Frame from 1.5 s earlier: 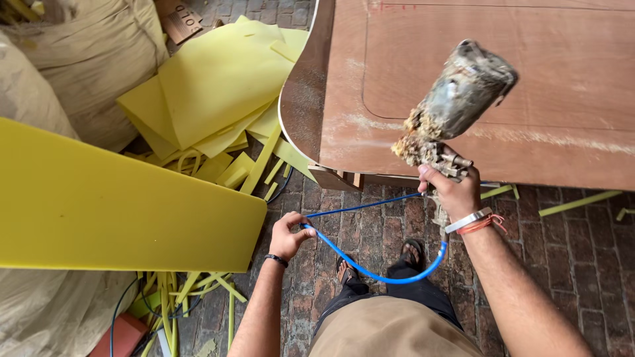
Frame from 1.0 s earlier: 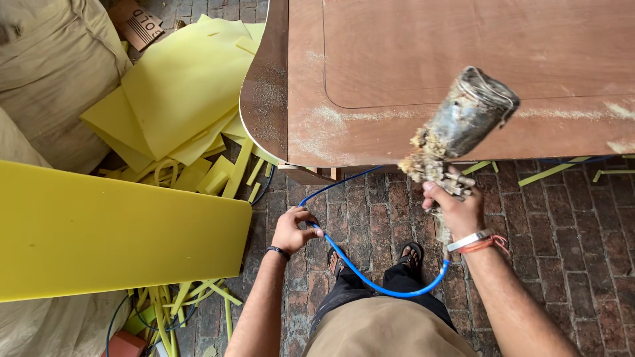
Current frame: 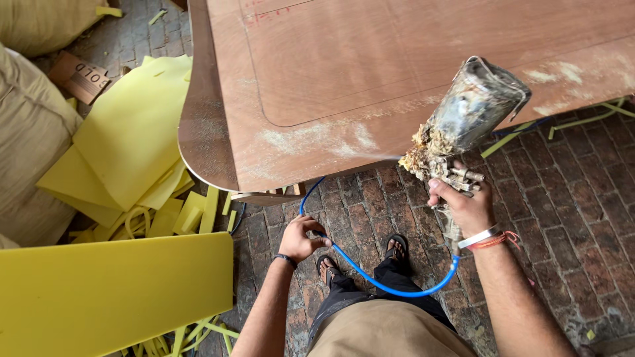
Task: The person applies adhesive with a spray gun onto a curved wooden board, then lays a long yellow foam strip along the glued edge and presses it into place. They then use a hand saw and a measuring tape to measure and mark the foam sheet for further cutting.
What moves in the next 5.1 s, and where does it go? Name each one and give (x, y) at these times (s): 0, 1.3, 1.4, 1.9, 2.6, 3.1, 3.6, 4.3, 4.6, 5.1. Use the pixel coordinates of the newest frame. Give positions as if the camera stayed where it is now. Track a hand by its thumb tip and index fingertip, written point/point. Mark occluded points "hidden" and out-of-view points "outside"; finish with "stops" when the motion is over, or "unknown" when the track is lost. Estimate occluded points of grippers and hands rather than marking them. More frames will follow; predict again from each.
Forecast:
glue-crusted spray gun: (457, 131) (623, 101) (617, 105) outside outside (482, 81) (422, 140) outside outside outside
blue air hose: (382, 288) (489, 235) (494, 245) (515, 219) (518, 224) (424, 244) (370, 284) (531, 244) (600, 238) outside
left hand: (331, 245)/(322, 235) (426, 203)/(413, 194) (436, 203)/(424, 194) (451, 196)/(435, 187) (446, 199)/(433, 190) (353, 227)/(338, 224) (317, 256)/(305, 250) (453, 212)/(440, 206) (522, 191)/(508, 185) (565, 163)/(547, 158)
right hand: (433, 180)/(436, 170) (581, 146)/(595, 132) (576, 150)/(583, 141) (623, 118)/outside (633, 123)/outside (460, 131)/(458, 119) (406, 185)/(408, 179) (626, 148)/(631, 139) outside outside

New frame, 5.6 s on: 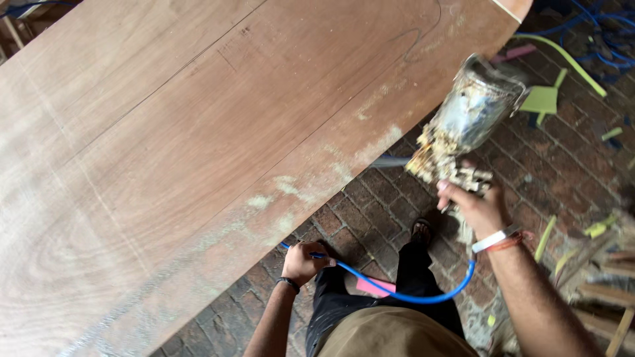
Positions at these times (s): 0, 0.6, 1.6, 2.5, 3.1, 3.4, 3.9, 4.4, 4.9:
glue-crusted spray gun: (457, 132) outside outside outside outside outside outside outside outside
blue air hose: (399, 296) (547, 169) (599, 142) (599, 141) (585, 132) (576, 168) (537, 262) outside outside
left hand: (332, 262)/(323, 254) (421, 205)/(406, 204) (458, 177)/(440, 177) (463, 169)/(445, 167) (453, 170)/(437, 171) (445, 182)/(430, 180) (418, 218)/(407, 212) (452, 324)/(454, 316) outside
right hand: (444, 185)/(445, 177) (532, 70)/(532, 59) (577, 43)/(581, 33) (606, 33)/(613, 19) (620, 2)/outside (589, 54)/(591, 38) (612, 169)/(624, 153) outside outside

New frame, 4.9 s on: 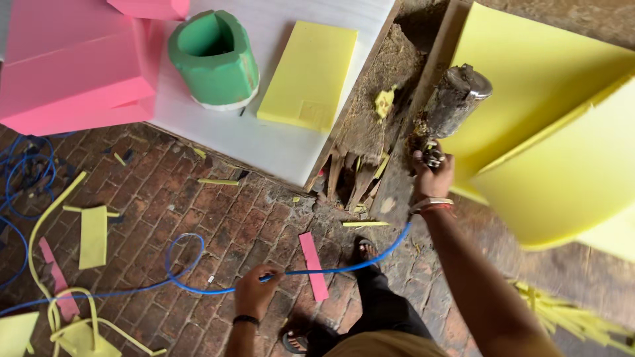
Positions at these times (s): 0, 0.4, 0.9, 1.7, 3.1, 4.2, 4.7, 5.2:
glue-crusted spray gun: (444, 112) (396, 101) (407, 111) (439, 129) hidden hidden hidden hidden
blue air hose: (342, 269) (314, 197) (316, 208) (351, 244) stops
long yellow foam strip: (570, 178) (570, 178) (570, 178) (570, 178) outside outside outside outside
left hand: (281, 276)/(274, 271) (314, 280)/(308, 273) (332, 297)/(327, 291) (501, 277)/(481, 244) outside outside outside outside
right hand: (418, 153)/(433, 143) (372, 137)/(393, 128) (370, 152)/(391, 138) (564, 231)/(560, 226) outside/(392, 345) outside outside outside

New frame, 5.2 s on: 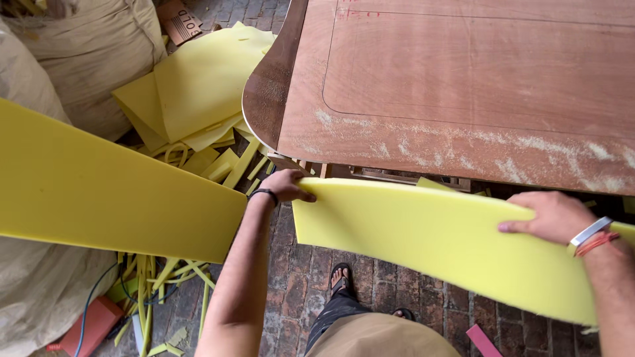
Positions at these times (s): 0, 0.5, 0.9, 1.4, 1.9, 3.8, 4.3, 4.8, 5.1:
long yellow foam strip: (476, 248) (445, 172) (441, 143) (400, 150) (428, 173) (448, 171) (462, 173) stops
left hand: (316, 202)/(312, 184) (312, 147)/(309, 149) (295, 140)/(290, 143) (273, 127)/(267, 132) (279, 121)/(281, 124) (307, 151)/(302, 157) (303, 154)/(299, 158) (300, 161)/(297, 164) (336, 150)/(316, 136)
right hand: (498, 228)/(505, 215) (493, 161)/(502, 154) (451, 139)/(456, 132) (423, 152)/(431, 151) (502, 219)/(515, 209) unknown

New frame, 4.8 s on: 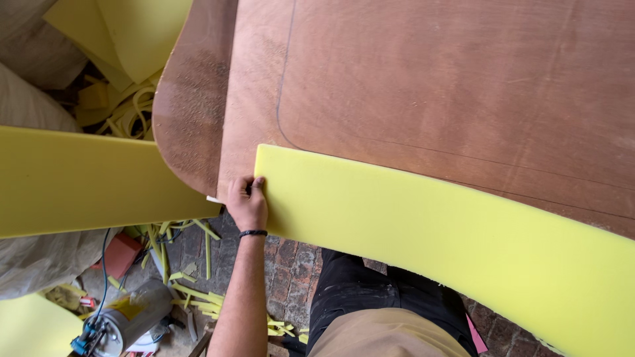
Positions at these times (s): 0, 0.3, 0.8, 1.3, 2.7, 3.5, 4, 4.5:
long yellow foam strip: (466, 238) (472, 240) (506, 272) (516, 276) (512, 253) (555, 266) (569, 276) (593, 284)
left hand: (259, 177)/(256, 181) (304, 174)/(276, 151) (444, 211)/(424, 163) (442, 213)/(422, 166) (438, 203)/(419, 157) (454, 218)/(430, 179) (546, 253)/(529, 203) (540, 251)/(525, 201)
right hand: (585, 280)/(603, 287) (590, 288)/(607, 295) outside outside unknown

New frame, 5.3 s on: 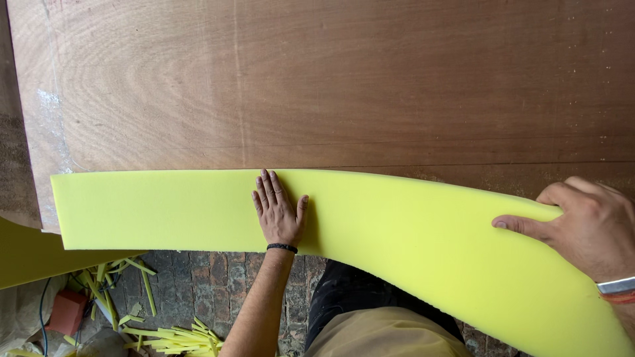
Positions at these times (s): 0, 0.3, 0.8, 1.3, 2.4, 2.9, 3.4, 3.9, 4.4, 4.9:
long yellow foam strip: (362, 218) (357, 211) (372, 212) (370, 212) (449, 210) (441, 216) (484, 205) stops
left hand: (304, 195)/(269, 172) (312, 191)/(275, 173) (403, 206)/(377, 167) (399, 208)/(373, 170) (483, 184)/(458, 153) (488, 189)/(465, 156) (476, 174)/(436, 156) (509, 178)/(481, 152) (583, 193)/(550, 151) outside/(618, 152)
right hand: (498, 227)/(540, 215) (480, 205)/(524, 190) (560, 237)/(592, 236) outside outside outside outside outside outside outside

